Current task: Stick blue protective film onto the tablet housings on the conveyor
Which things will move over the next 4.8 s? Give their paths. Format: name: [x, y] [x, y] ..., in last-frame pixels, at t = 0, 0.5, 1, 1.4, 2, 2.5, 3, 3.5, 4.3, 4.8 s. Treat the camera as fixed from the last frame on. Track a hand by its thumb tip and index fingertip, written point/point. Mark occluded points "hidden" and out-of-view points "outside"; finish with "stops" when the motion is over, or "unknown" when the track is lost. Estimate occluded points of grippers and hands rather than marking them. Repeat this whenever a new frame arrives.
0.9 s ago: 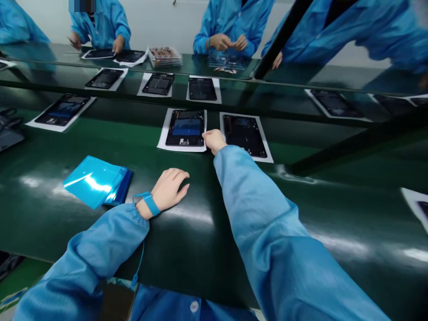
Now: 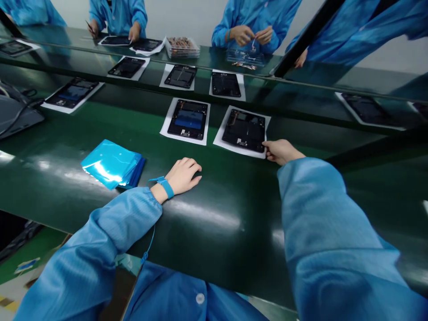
black tablet housing on white sheet: [245, 130] [233, 171] [229, 196] stops
blue protective film: hidden hidden [116, 163] [114, 164] [206, 206] [206, 212] [181, 172] [197, 207] [245, 186] [236, 196]
left hand: [199, 177]/[200, 172] [150, 162]/[140, 153] [130, 162]/[122, 164] [128, 163]/[118, 166] [198, 208]/[186, 212] [202, 208]/[190, 211] [171, 171]/[160, 177] [193, 208]/[183, 207] [209, 192]/[198, 191] [201, 210]/[191, 218]
right hand: [261, 137]/[261, 141] [260, 187]/[262, 197] [265, 222]/[267, 222] [245, 222]/[244, 219] [191, 227]/[194, 209] [214, 222]/[212, 219] unknown

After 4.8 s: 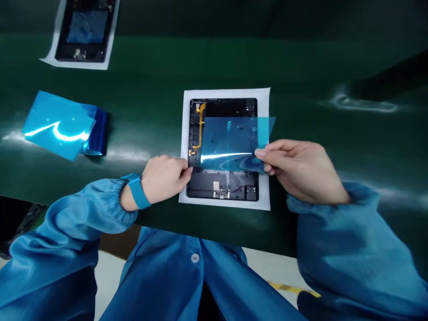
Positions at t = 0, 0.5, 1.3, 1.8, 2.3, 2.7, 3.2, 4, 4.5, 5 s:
blue protective film: [235, 144] [235, 149] [235, 150] [235, 150] [234, 150] [232, 152] [229, 152] [224, 149] [238, 147] [227, 148]
left hand: [189, 168]/[177, 178] [186, 170]/[188, 170] [188, 171]/[190, 169] [189, 172]/[189, 169] [189, 172]/[190, 168] [188, 172]/[190, 169] [188, 171]/[190, 169] [185, 151]/[199, 149] [217, 144]/[240, 142] [198, 165]/[194, 115]
right hand: [250, 152]/[262, 153] [249, 156]/[257, 160] [246, 156]/[255, 160] [247, 157]/[255, 160] [247, 157]/[255, 161] [247, 158]/[255, 162] [246, 158]/[255, 162] [272, 135]/[273, 152] [287, 129]/[275, 152] [214, 175]/[206, 159]

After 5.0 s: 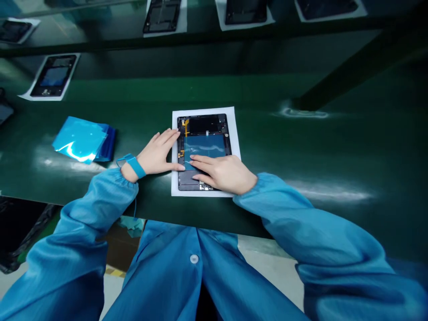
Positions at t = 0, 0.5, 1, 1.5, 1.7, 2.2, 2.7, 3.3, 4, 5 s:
black tablet housing on white sheet: [205, 152] [205, 152] [205, 152] [205, 152] [205, 152] [204, 154] [209, 145] [212, 60] [168, 47] [168, 47]
blue protective film: [205, 152] [205, 152] [205, 152] [205, 152] [205, 152] [204, 150] [208, 142] [212, 60] [168, 47] [168, 47]
blue protective film: hidden hidden hidden hidden hidden hidden hidden hidden [78, 145] [166, 152]
left hand: [185, 167]/[181, 131] [188, 172]/[182, 134] [189, 171]/[183, 133] [188, 169]/[183, 132] [186, 169]/[182, 132] [199, 114]/[197, 106] [196, 99]/[192, 102] [176, 114]/[174, 105] [152, 134]/[147, 125] [160, 166]/[154, 173]
right hand: [196, 173]/[192, 162] [192, 170]/[191, 155] [191, 190]/[195, 167] [209, 163]/[221, 143] [215, 185]/[221, 167] [228, 142]/[227, 132] [230, 145]/[234, 133] [230, 82]/[231, 94] [203, 137]/[202, 133] [157, 181]/[164, 169]

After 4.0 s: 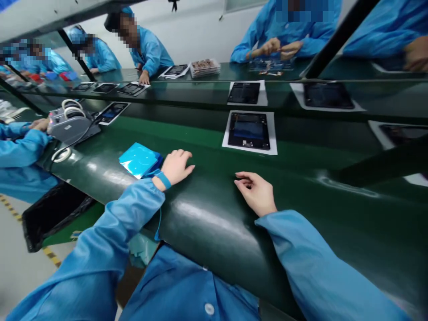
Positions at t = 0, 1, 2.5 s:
blue protective film: [138, 160] [204, 184] [188, 172]
left hand: [192, 165]/[189, 157] [199, 194]/[192, 198] [176, 173]/[169, 178]
right hand: [237, 180]/[236, 176] [191, 206]/[197, 197] [132, 257]/[130, 255]

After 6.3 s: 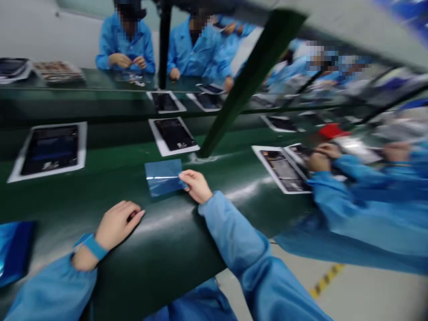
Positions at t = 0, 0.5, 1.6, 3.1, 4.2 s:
black tablet housing on white sheet: [174, 134] [174, 134] [159, 138] [150, 224] [151, 213]
blue protective film: [164, 177] [183, 158] [182, 154] [154, 217] [164, 216]
left hand: [141, 214]/[138, 217] [142, 210]/[137, 214] [154, 145]/[146, 143] [131, 261]/[118, 255] [142, 268]/[138, 270]
right hand: [179, 175]/[181, 176] [188, 168]/[193, 172] [190, 164]/[192, 168] [163, 216]/[171, 211] [170, 214]/[173, 211]

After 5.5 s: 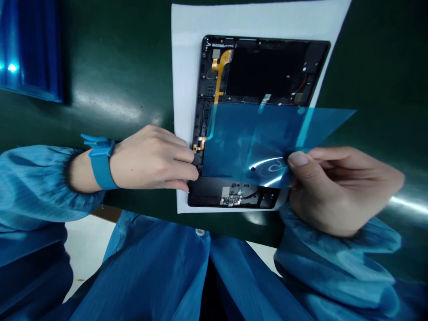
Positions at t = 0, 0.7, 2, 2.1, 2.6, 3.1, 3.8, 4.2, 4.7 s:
blue protective film: [266, 145] [261, 146] [269, 145] [279, 144] [265, 146] [263, 146] [262, 146] [255, 146] [252, 146]
right hand: [285, 154]/[300, 148] [282, 155]/[296, 151] [295, 151]/[311, 148] [300, 150]/[315, 148] [288, 153]/[303, 149] [286, 153]/[300, 149] [285, 154]/[298, 150] [281, 156]/[293, 149] [280, 155]/[289, 149]

